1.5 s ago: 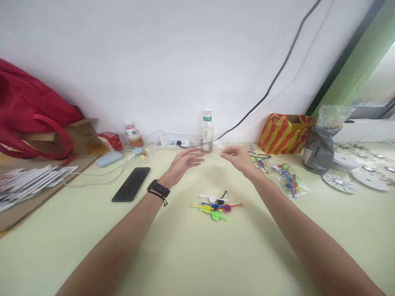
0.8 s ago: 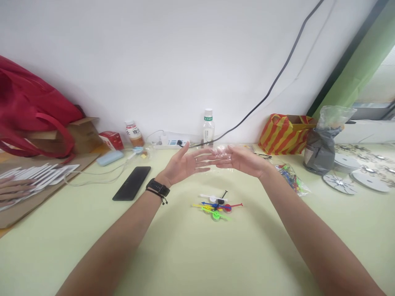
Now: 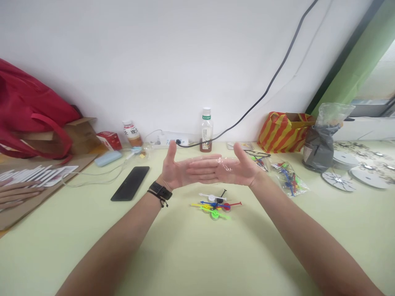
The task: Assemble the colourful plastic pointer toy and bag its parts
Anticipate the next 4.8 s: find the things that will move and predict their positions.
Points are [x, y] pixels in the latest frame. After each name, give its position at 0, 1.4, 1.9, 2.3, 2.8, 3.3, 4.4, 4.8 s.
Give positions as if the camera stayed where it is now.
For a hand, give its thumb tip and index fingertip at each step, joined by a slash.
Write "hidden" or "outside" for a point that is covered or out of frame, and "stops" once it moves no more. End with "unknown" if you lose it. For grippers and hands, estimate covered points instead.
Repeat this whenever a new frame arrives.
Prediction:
small clear plastic bag: [222, 169] [218, 166] [208, 163] [200, 162] [197, 166] [198, 169] [195, 171] [196, 172]
white plastic pointer: [212, 197] [212, 197] [212, 197] [212, 197] [213, 181] [217, 164] [186, 176] [188, 177]
black plastic pointer: [220, 200] [220, 200] [220, 200] [220, 200] [220, 200] [220, 200] [217, 193] [226, 156]
left hand: [177, 140]/[219, 159] [215, 178]/[225, 152] [205, 174]/[213, 147] [199, 176]/[198, 151] [200, 180]/[201, 159] [203, 178]/[211, 168] [197, 171]/[204, 166] [199, 173]/[207, 168]
right hand: [229, 138]/[192, 168] [220, 138]/[206, 162] [218, 142]/[203, 160] [217, 197]/[221, 195] [222, 182]/[222, 185] [227, 160]/[221, 163] [225, 189]/[224, 189] [234, 153]/[232, 151]

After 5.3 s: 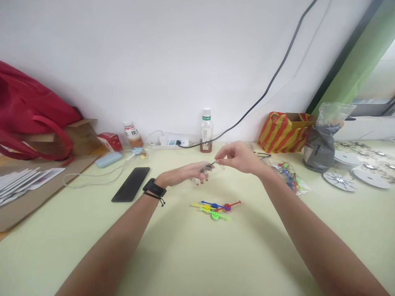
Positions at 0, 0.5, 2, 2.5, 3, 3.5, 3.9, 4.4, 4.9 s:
black plastic pointer: [208, 167] [202, 171] [209, 173] [207, 168] [212, 172] stops
blue plastic pointer: [214, 206] [214, 206] hidden [217, 198] [222, 147] [216, 148] [216, 153] [215, 160] [208, 166]
yellow plastic pointer: [206, 209] [206, 209] [204, 205] [209, 194] [229, 136] [218, 142] [216, 149] [214, 151] [211, 153]
left hand: [207, 177]/[216, 170] [206, 175]/[215, 168] [210, 178]/[208, 164] [209, 176]/[208, 166] [214, 183]/[212, 170] [214, 183]/[212, 170] [213, 180]/[212, 170] [214, 181]/[212, 170] [213, 180]/[211, 174]
right hand: [216, 162]/[218, 162] [213, 162]/[214, 168] [208, 209]/[206, 208] [212, 193]/[207, 192] [230, 143]/[233, 142] [226, 149]/[222, 154] [222, 153]/[220, 154] [219, 155]/[216, 156] [214, 156]/[213, 156]

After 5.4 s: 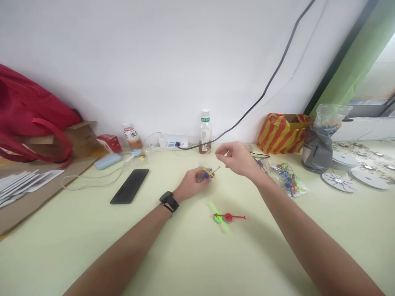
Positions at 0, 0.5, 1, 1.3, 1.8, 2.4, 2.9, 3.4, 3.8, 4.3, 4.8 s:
black plastic pointer: [211, 173] [204, 169] [207, 172] [207, 170] [205, 174] [206, 172] [206, 174] [206, 175] [206, 175] [205, 179] [207, 179]
blue plastic pointer: [206, 175] [198, 172] [199, 173] [200, 172] [200, 175] [201, 173] [201, 177] [201, 176] [202, 177] [200, 181] [202, 181]
yellow plastic pointer: [208, 173] [201, 168] [205, 170] [205, 168] [204, 171] [204, 169] [204, 174] [205, 174] [206, 175] [204, 177] [206, 179]
red plastic pointer: [228, 217] [228, 217] [231, 218] [224, 209] [224, 195] [221, 173] [214, 152] [205, 161] [208, 163] [195, 178] [198, 178]
green plastic pointer: [218, 218] [218, 218] [223, 218] [220, 206] [222, 190] [221, 167] [217, 146] [207, 155] [209, 156] [205, 166] [209, 168]
left hand: [212, 180]/[213, 173] [210, 175]/[207, 168] [211, 178]/[209, 169] [211, 174]/[209, 171] [199, 153]/[200, 152] [204, 162]/[206, 156] [207, 166]/[208, 168] [203, 156]/[205, 158] [204, 163]/[206, 168] stops
right hand: [219, 157]/[217, 158] [220, 168]/[220, 171] [216, 219]/[213, 214] [216, 201]/[215, 200] [218, 186]/[217, 186] [220, 157]/[220, 158] [223, 137]/[222, 138] [214, 152]/[208, 153] [212, 152]/[209, 153] [211, 162]/[206, 162] [215, 161]/[213, 166]

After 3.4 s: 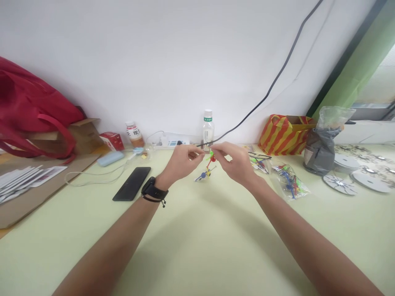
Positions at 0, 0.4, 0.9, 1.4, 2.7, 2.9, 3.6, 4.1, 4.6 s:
small clear plastic bag: [204, 171] [205, 172] [204, 173] [207, 174] [208, 187] [211, 185] stops
black plastic pointer: [209, 173] [209, 173] [208, 178] [210, 178] [216, 188] [217, 190] [215, 187] stops
blue plastic pointer: [204, 175] [205, 176] [203, 179] [205, 179] [206, 193] [209, 190] stops
yellow plastic pointer: [208, 173] [208, 173] [207, 176] [209, 178] [212, 190] [215, 187] [217, 165] [212, 175] [213, 174]
red plastic pointer: [212, 159] [213, 161] [200, 175] [203, 175] [203, 187] [206, 184] [206, 184] [208, 183] [210, 182]
green plastic pointer: [211, 154] [213, 155] [208, 165] [212, 167] [214, 193] [214, 191] [213, 183] stops
left hand: [206, 155]/[208, 157] [208, 162]/[209, 167] [204, 161]/[206, 164] [205, 162]/[206, 166] [208, 167]/[209, 170] [208, 166]/[209, 169] [207, 167]/[208, 171] [208, 167]/[210, 171] [205, 164]/[208, 167]
right hand: [218, 151]/[211, 152] [216, 151]/[212, 152] [214, 161]/[209, 161] [217, 160]/[216, 165] [215, 185]/[211, 186] [215, 180]/[215, 182] [224, 159]/[224, 165] [221, 169]/[215, 169] [218, 165]/[217, 167]

